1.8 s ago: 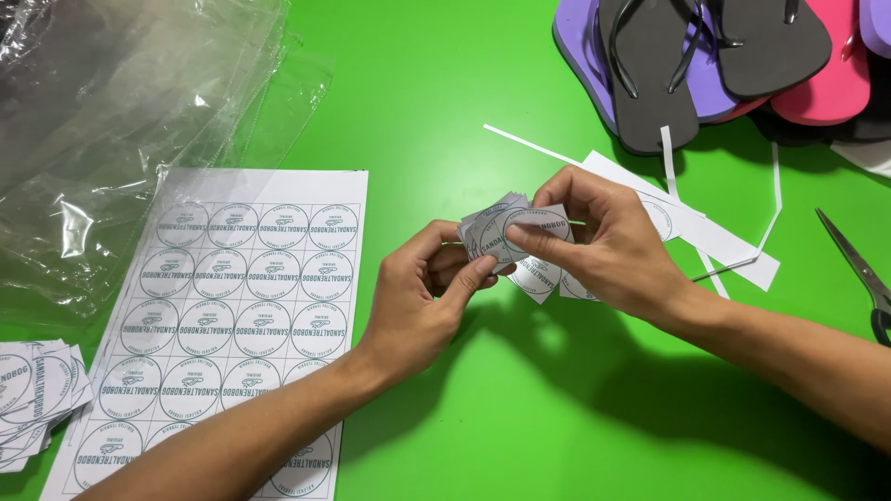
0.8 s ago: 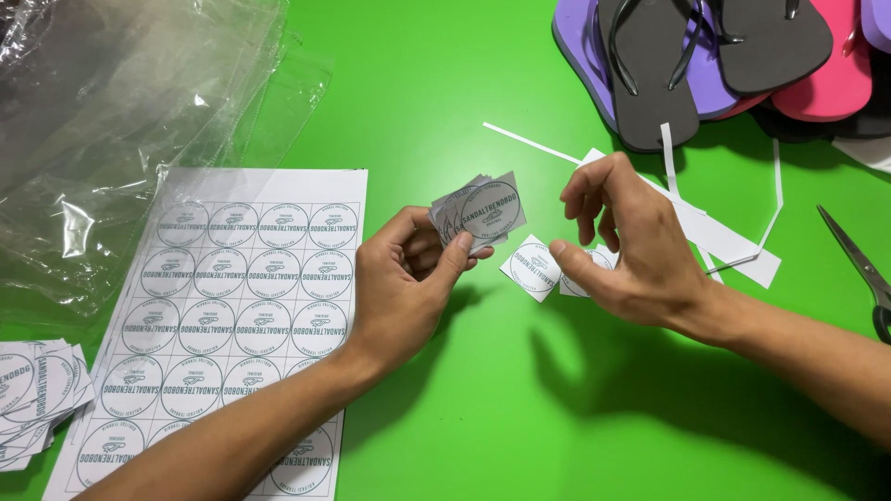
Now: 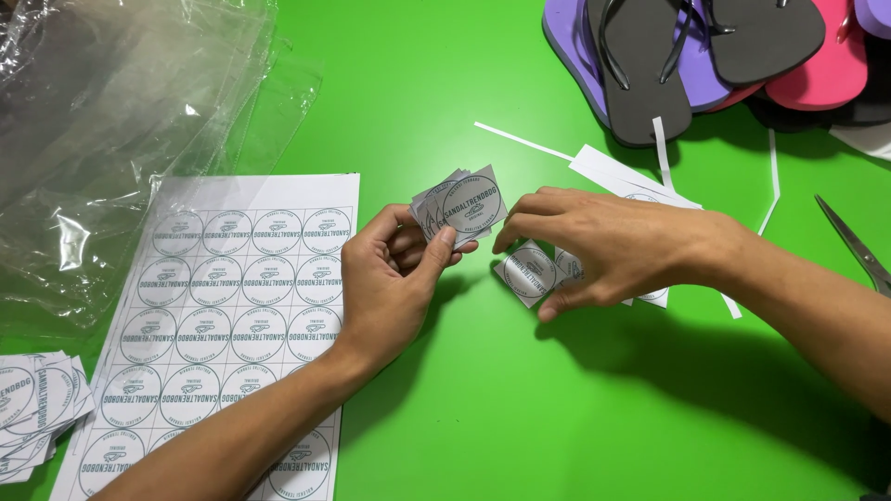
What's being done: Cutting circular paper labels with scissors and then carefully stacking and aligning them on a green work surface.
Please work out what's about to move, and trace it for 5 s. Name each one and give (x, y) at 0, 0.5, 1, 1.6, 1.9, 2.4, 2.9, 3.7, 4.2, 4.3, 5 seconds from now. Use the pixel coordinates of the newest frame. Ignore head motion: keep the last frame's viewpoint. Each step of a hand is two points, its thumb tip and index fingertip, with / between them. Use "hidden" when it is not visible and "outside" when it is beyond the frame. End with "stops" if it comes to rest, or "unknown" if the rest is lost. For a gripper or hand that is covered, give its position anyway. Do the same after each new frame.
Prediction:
stack of cut paper labels: (458, 207) (461, 207) (462, 208) (462, 208) (464, 209) (490, 238) (496, 252) (487, 235) (488, 240) (488, 240) (495, 253)
cut paper label: (528, 273) (531, 287) (536, 296) (529, 287) (535, 294) (550, 257) (515, 237) hidden hidden hidden hidden
cut paper label: (569, 285) (569, 285) (569, 285) (569, 285) (569, 285) (569, 285) (569, 285) (587, 276) (591, 283) (583, 280) (523, 248)
left hand: (450, 233)/(448, 223) (453, 233)/(450, 225) (450, 235)/(448, 228) (455, 236)/(450, 231) (456, 237)/(451, 234) (483, 262)/(478, 254) (489, 273)/(491, 261) (485, 264)/(477, 249) (484, 267)/(477, 258) (486, 266)/(478, 256) (490, 276)/(487, 260)
right hand: (541, 323)/(514, 256) (538, 319)/(524, 263) (535, 317)/(537, 272) (551, 320)/(503, 260) (550, 319)/(502, 269) (526, 284)/(540, 254) (515, 252)/(514, 212) (610, 308)/(601, 258) (599, 301)/(597, 281) (593, 294)/(594, 283) (546, 255)/(534, 220)

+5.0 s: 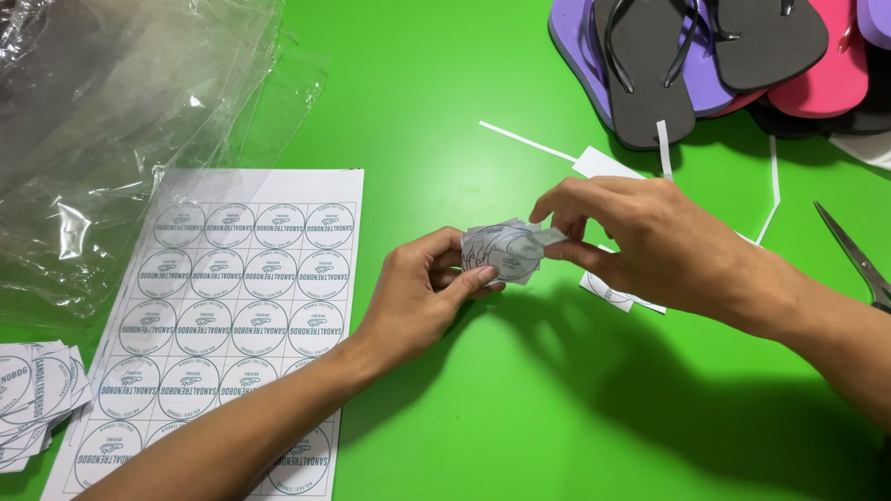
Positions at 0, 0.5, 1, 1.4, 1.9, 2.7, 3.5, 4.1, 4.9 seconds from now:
stack of cut paper labels: (498, 252) (510, 277) (512, 275) (507, 275) (505, 277) (504, 276) (501, 275) (504, 271) (510, 271)
cut paper label: (645, 215) (645, 215) (645, 215) (645, 215) (645, 215) (658, 221) (553, 284) (515, 267) hidden
cut paper label: (649, 302) (649, 302) (649, 302) (649, 302) (649, 302) (649, 302) hidden hidden (635, 277)
white paper offcut strips: (613, 170) (613, 170) (613, 170) (613, 170) (613, 170) (725, 256) (712, 245) stops
left hand: (494, 274)/(491, 258) (493, 291)/(489, 285) (484, 296)/(495, 277) (479, 298)/(500, 280) (484, 288)/(495, 285) (485, 285)/(495, 282) (484, 286)/(497, 281) (478, 292)/(499, 285) (490, 286)/(494, 279)
right hand: (550, 254)/(539, 219) (535, 282)/(542, 258) (538, 286)/(519, 250) (538, 286)/(513, 248) (538, 285)/(511, 224) (649, 247)/(648, 220) (554, 298)/(535, 271) (514, 284)/(532, 267) (640, 299)/(637, 259)

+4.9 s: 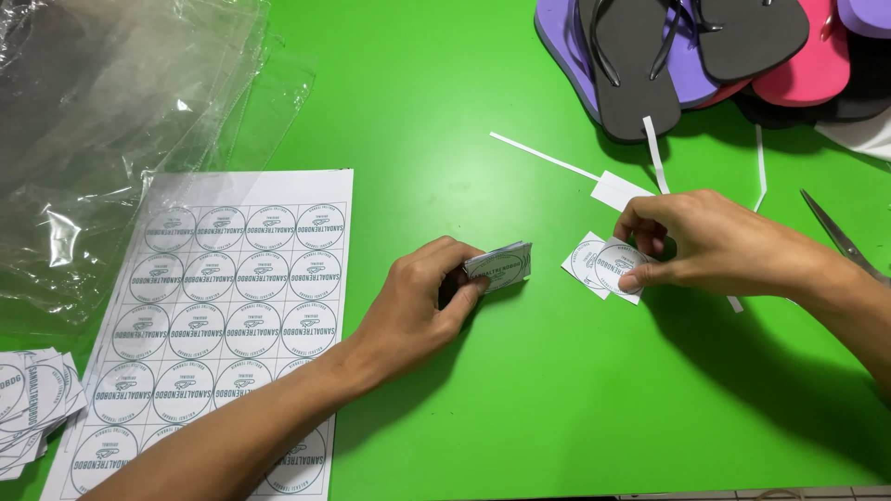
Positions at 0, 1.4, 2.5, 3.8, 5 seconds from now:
stack of cut paper labels: (498, 266) (496, 263) (496, 262) (503, 270) (514, 301)
cut paper label: (586, 263) (589, 265) (539, 270) hidden hidden
white paper offcut strips: (626, 195) (626, 195) (626, 195) (706, 263) (799, 281)
left hand: (479, 282)/(483, 275) (478, 280)/(480, 272) (482, 280)/(481, 270) (486, 286)/(488, 273) (497, 313)/(515, 301)
right hand: (629, 291)/(625, 251) (610, 301)/(584, 220) (550, 266)/(552, 261) (698, 287)/(698, 250) (558, 322)/(526, 283)

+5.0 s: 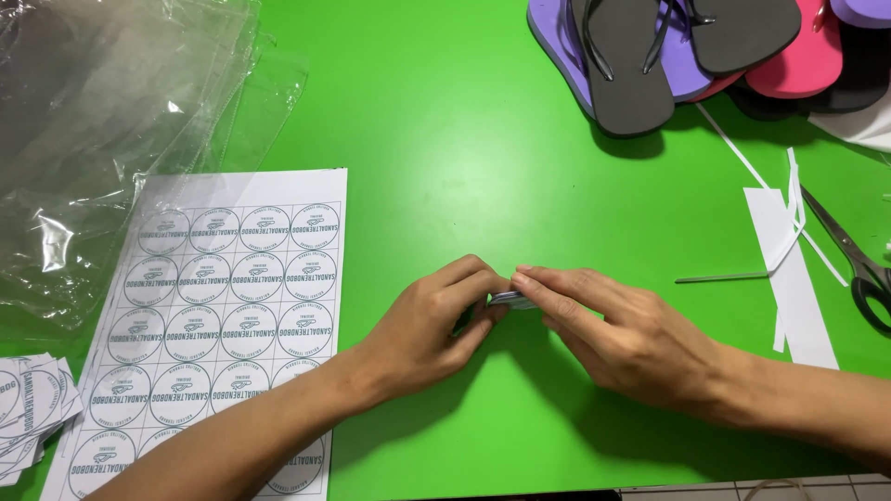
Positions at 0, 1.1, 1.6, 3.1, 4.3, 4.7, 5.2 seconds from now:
stack of cut paper labels: (510, 298) (538, 347) (538, 338) (522, 282) (523, 299) stops
left hand: (492, 310)/(510, 297) (527, 384)/(518, 360) (534, 360)/(556, 318) (495, 295)/(513, 274) (340, 218)/(314, 160) (340, 217)/(318, 154) (321, 206)/(305, 153)
right hand: (553, 318)/(520, 279) (545, 346)/(543, 324) (516, 359)/(524, 289) (559, 282)/(532, 255) (545, 297)/(531, 274) stops

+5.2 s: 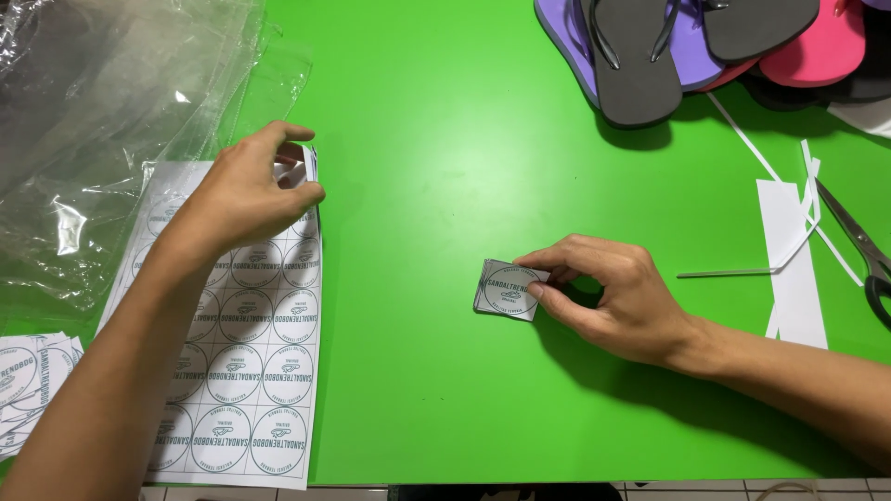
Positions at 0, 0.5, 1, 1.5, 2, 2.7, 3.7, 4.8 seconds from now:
stack of cut paper labels: (510, 289) (512, 274) (520, 261) (490, 255) (462, 259) (261, 319) (214, 344) (214, 344)
left hand: (316, 195)/(302, 143) (508, 306)/(475, 201) (524, 294)/(530, 207) (510, 294)/(511, 213) (469, 292)/(478, 232) (287, 351)/(265, 323) (313, 466)/(287, 412) (471, 440)/(455, 370)
right hand: (534, 284)/(520, 262) (539, 281)/(531, 247) (526, 280)/(531, 255) (510, 262)/(512, 242) (480, 272)/(495, 235) (587, 275)/(585, 248) outside/(830, 209) (608, 315)/(621, 311)

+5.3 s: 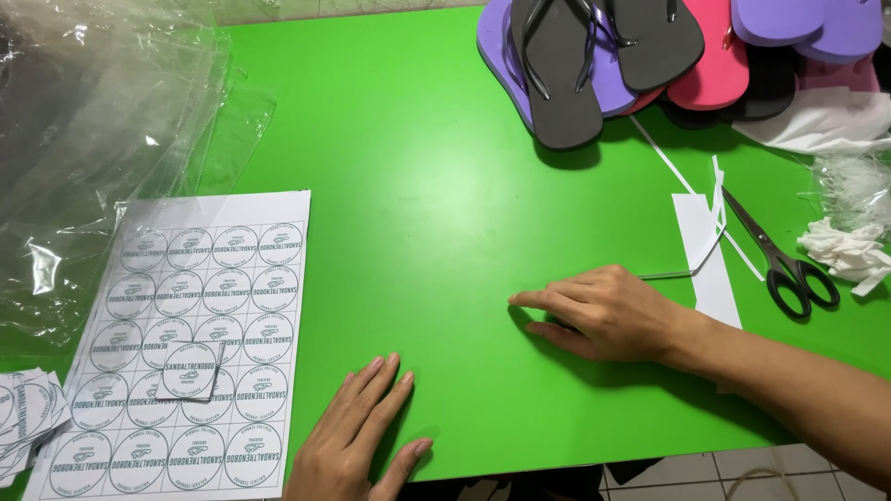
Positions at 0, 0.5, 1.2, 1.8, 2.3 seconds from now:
left hand: (430, 442)/(409, 375) (429, 435)/(409, 372) (412, 456)/(393, 378) (402, 459)/(388, 386) (386, 435)/(397, 387)

